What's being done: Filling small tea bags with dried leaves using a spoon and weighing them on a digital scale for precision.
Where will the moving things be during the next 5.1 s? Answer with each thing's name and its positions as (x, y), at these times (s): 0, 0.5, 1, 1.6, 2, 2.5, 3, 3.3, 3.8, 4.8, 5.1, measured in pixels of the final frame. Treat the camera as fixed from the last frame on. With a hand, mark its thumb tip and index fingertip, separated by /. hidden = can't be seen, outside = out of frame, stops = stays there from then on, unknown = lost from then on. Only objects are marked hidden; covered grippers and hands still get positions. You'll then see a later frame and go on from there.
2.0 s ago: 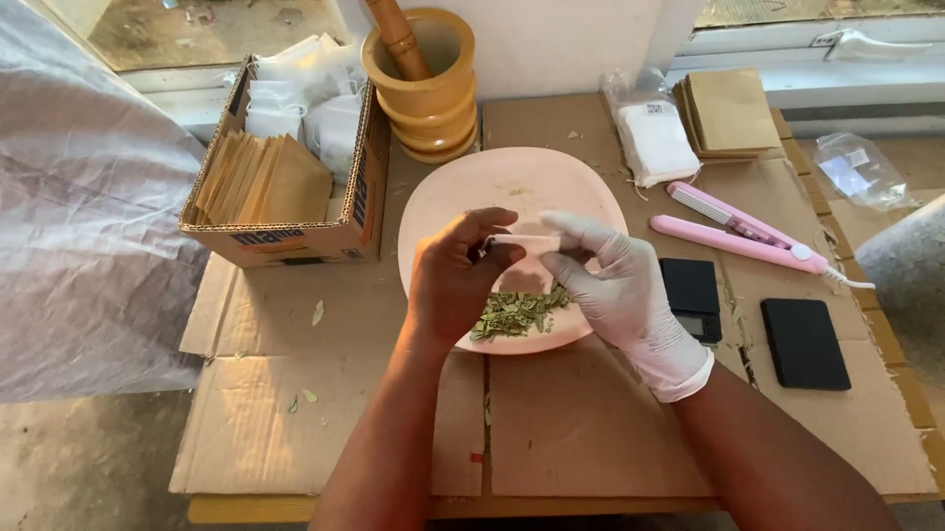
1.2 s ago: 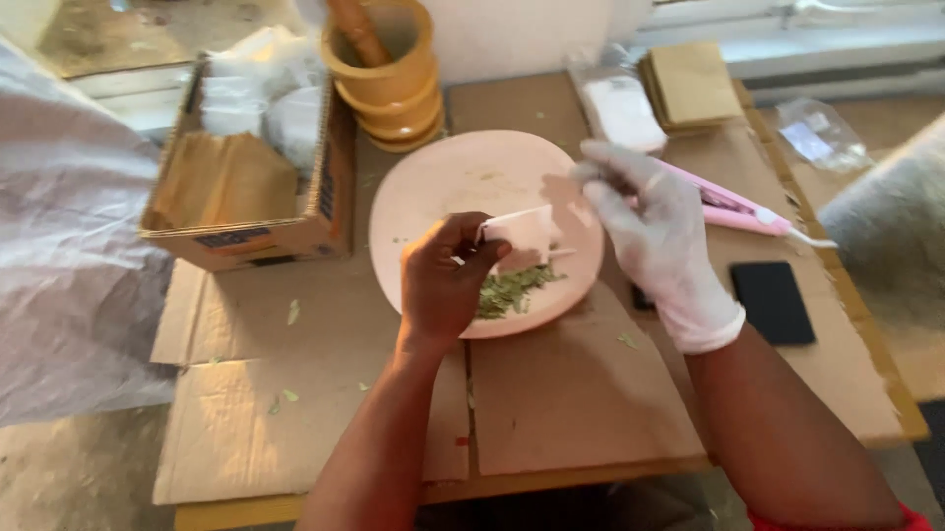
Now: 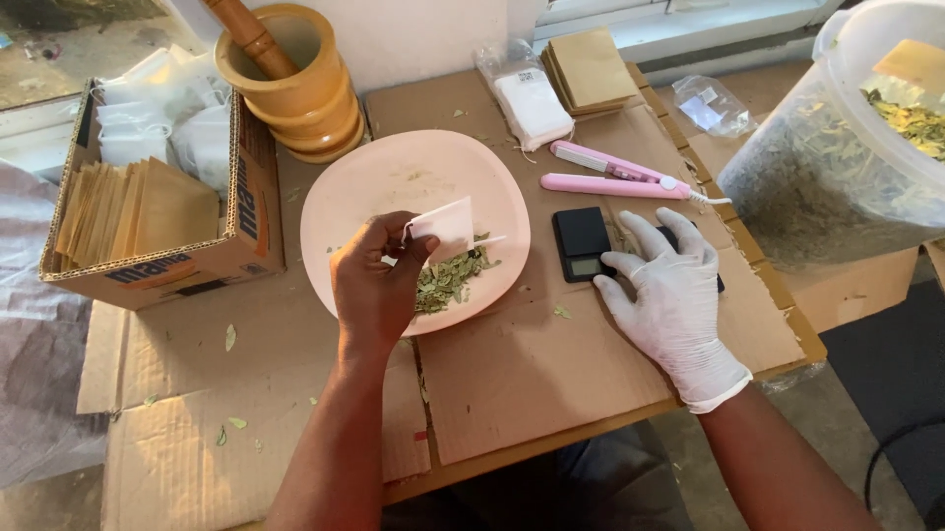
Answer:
white drawstring tea bag: (444, 230) (450, 233) (460, 241) (467, 238) (472, 236) (484, 233) (550, 206) (584, 205) (578, 215) stops
left hand: (428, 240)/(417, 225) (436, 241)/(423, 226) (446, 240)/(433, 226) (445, 246)/(432, 221) (441, 244)/(427, 222) (421, 234)/(420, 223) (409, 235)/(409, 214) (417, 238)/(417, 218) stops
right hand: (604, 281)/(609, 265) (525, 235)/(518, 187) (468, 247)/(465, 202) (485, 240)/(480, 196) (492, 233)/(492, 189) (502, 229)/(509, 182) (558, 206)/(560, 148) (598, 200)/(603, 155) (564, 214)/(557, 160) (609, 198)/(603, 168) (600, 198)/(589, 179)

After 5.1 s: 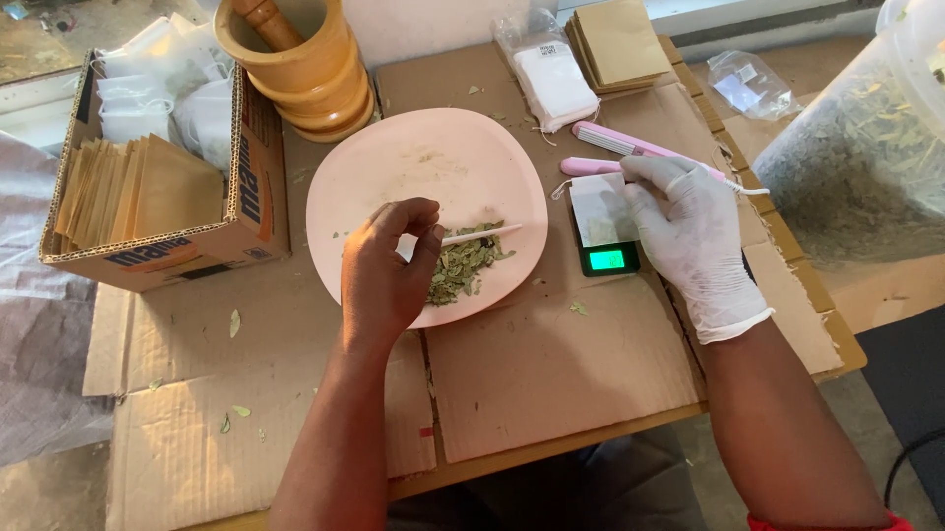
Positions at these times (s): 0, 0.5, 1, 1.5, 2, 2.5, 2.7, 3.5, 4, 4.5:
right hand: (627, 186)/(616, 165) (642, 180)/(629, 159) (645, 180)/(631, 157) (646, 179)/(633, 156) (645, 180)/(632, 159) (645, 180)/(630, 157) (644, 182)/(630, 159) (629, 186)/(622, 158) (625, 186)/(614, 151) (625, 182)/(627, 144)

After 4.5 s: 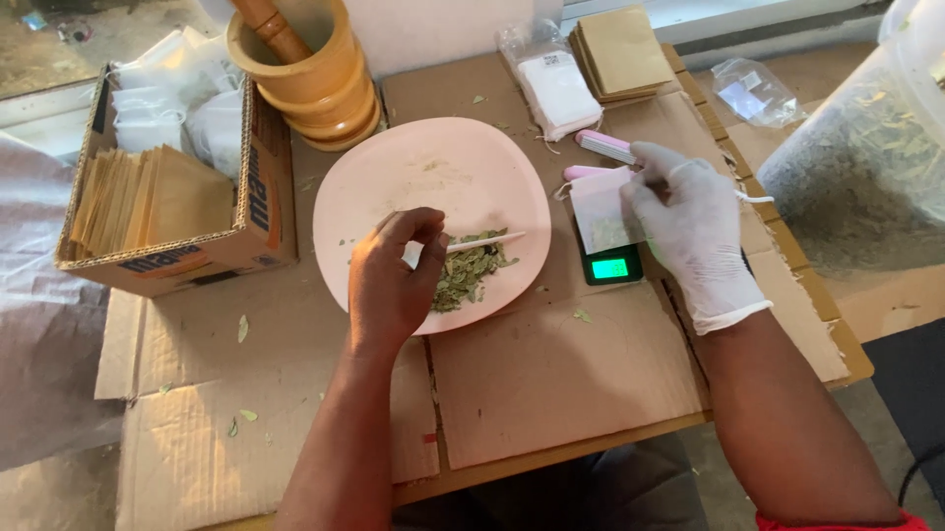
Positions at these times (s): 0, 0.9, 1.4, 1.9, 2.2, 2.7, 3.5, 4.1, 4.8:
white drawstring tea bag: (607, 209) (392, 207) (372, 204) (371, 204) (378, 211) (399, 215) (403, 208) (407, 217) (401, 221)
white plastic spoon: (464, 245) (464, 245) (450, 247) (448, 232) (481, 158) (464, 187) (461, 196) (448, 208) (440, 211)
left hand: (438, 235)/(440, 214) (405, 217)/(394, 200) (359, 210)/(364, 230) (354, 208)/(351, 237) (364, 218)/(357, 236) (380, 223)/(387, 221) (377, 232)/(369, 195) (373, 225)/(370, 192) (367, 217)/(367, 187)
right hand: (629, 188)/(631, 151) (432, 194)/(435, 149) (456, 252)/(456, 241) (458, 234)/(463, 228) (489, 171)/(491, 165) (467, 186)/(468, 187) (469, 194)/(471, 196) (461, 210)/(455, 210) (453, 213)/(443, 211)

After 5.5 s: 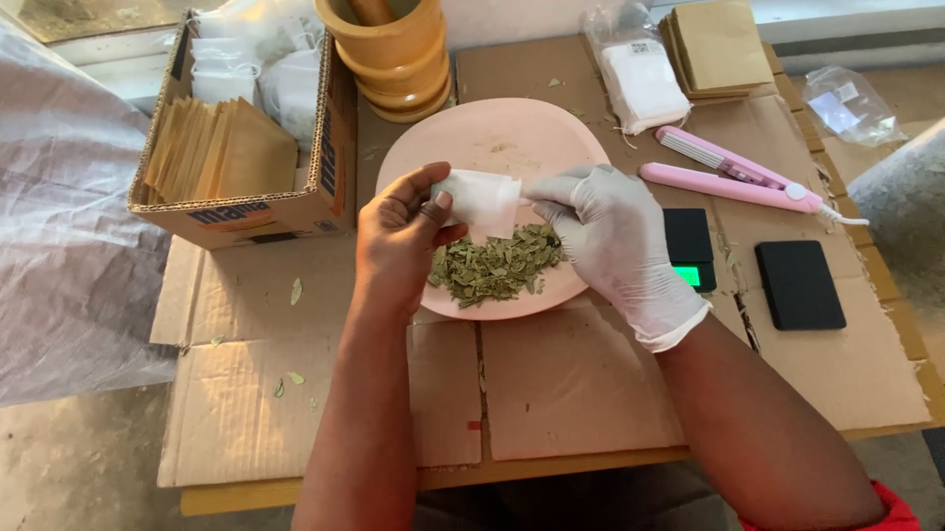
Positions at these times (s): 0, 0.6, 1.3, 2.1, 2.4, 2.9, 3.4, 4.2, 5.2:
white drawstring tea bag: (477, 204) (460, 191) (420, 161) (497, 179) (500, 188) (505, 198) (511, 210) (536, 196) (517, 198)
white plastic spoon: (518, 199) (528, 192) (545, 186) (533, 224) stops
left hand: (445, 197)/(441, 169) (429, 189)/(420, 163) (396, 183)/(378, 150) (470, 195)/(462, 182) (478, 196)/(488, 199) (481, 207)/(482, 225) (483, 204)/(488, 224) (487, 201)/(481, 183) (491, 210)/(495, 210)
right hand: (536, 200)/(527, 203) (536, 194)/(524, 188) (562, 187)/(554, 180) (516, 191)/(515, 172) (524, 185)/(521, 180) (529, 181)/(523, 188) (532, 181)/(527, 181) (557, 166)/(555, 166) (529, 190)/(528, 181)

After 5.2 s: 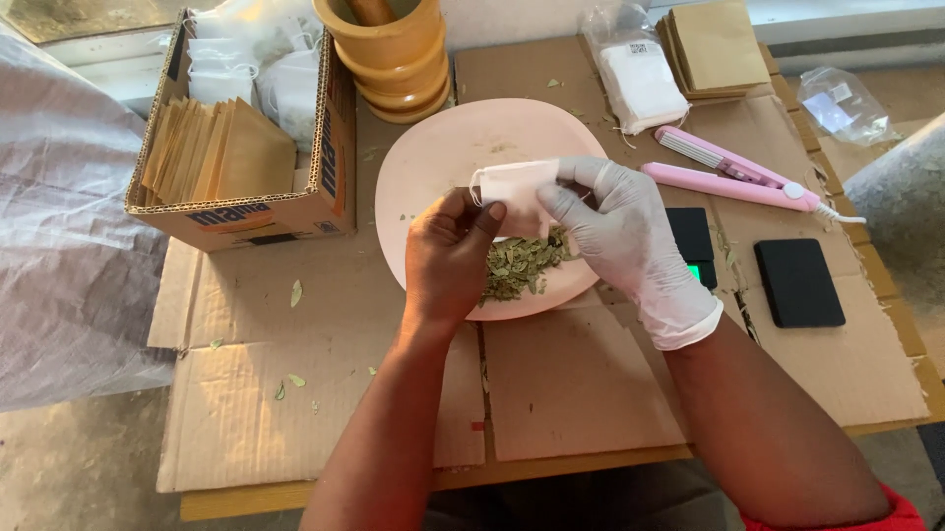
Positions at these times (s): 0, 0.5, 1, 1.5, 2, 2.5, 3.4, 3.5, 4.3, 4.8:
white drawstring tea bag: (518, 198) (521, 202) (594, 187) (704, 215) (691, 221) stops
left hand: (492, 209)/(496, 210) (502, 204)/(507, 211) (507, 211)/(504, 196) (508, 204)/(507, 192) (509, 206)/(509, 195) stops
right hand: (531, 190)/(529, 180) (530, 194)/(532, 181) (615, 183)/(614, 164) (719, 206)/(722, 186) (713, 212)/(712, 194) (711, 220)/(715, 198) (741, 184)/(738, 172) stops

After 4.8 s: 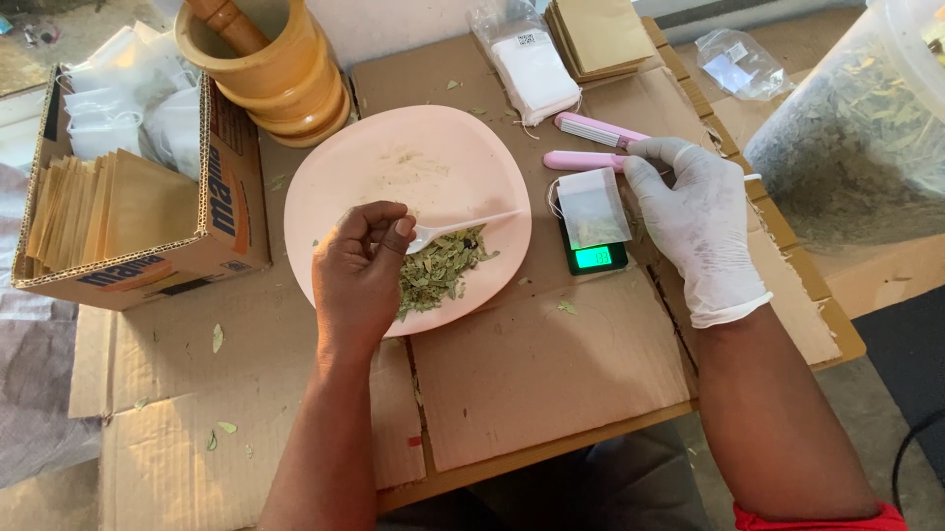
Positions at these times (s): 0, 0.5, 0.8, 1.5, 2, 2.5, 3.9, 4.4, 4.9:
white drawstring tea bag: (592, 208) (592, 208) (591, 209) (488, 207) (333, 200) (331, 200) (380, 220) (395, 214) (401, 222)
white plastic spoon: (458, 226) (458, 226) (458, 226) (458, 226) (441, 229) (449, 214) (440, 201) (450, 197) (446, 208)
left hand: (401, 221)/(403, 210) (402, 220)/(402, 210) (401, 221)/(401, 211) (466, 245)/(419, 177) (317, 204)/(316, 207) (299, 206)/(309, 212) (348, 223)/(345, 183) (360, 232)/(350, 199) (357, 224)/(355, 196)
right hand: (627, 161)/(630, 152) (613, 180)/(614, 146) (612, 180)/(614, 136) (517, 185)/(517, 133) (438, 216)/(428, 203) (447, 221)/(455, 215) (436, 205)/(437, 208) (447, 200)/(456, 208) (448, 214)/(447, 217)

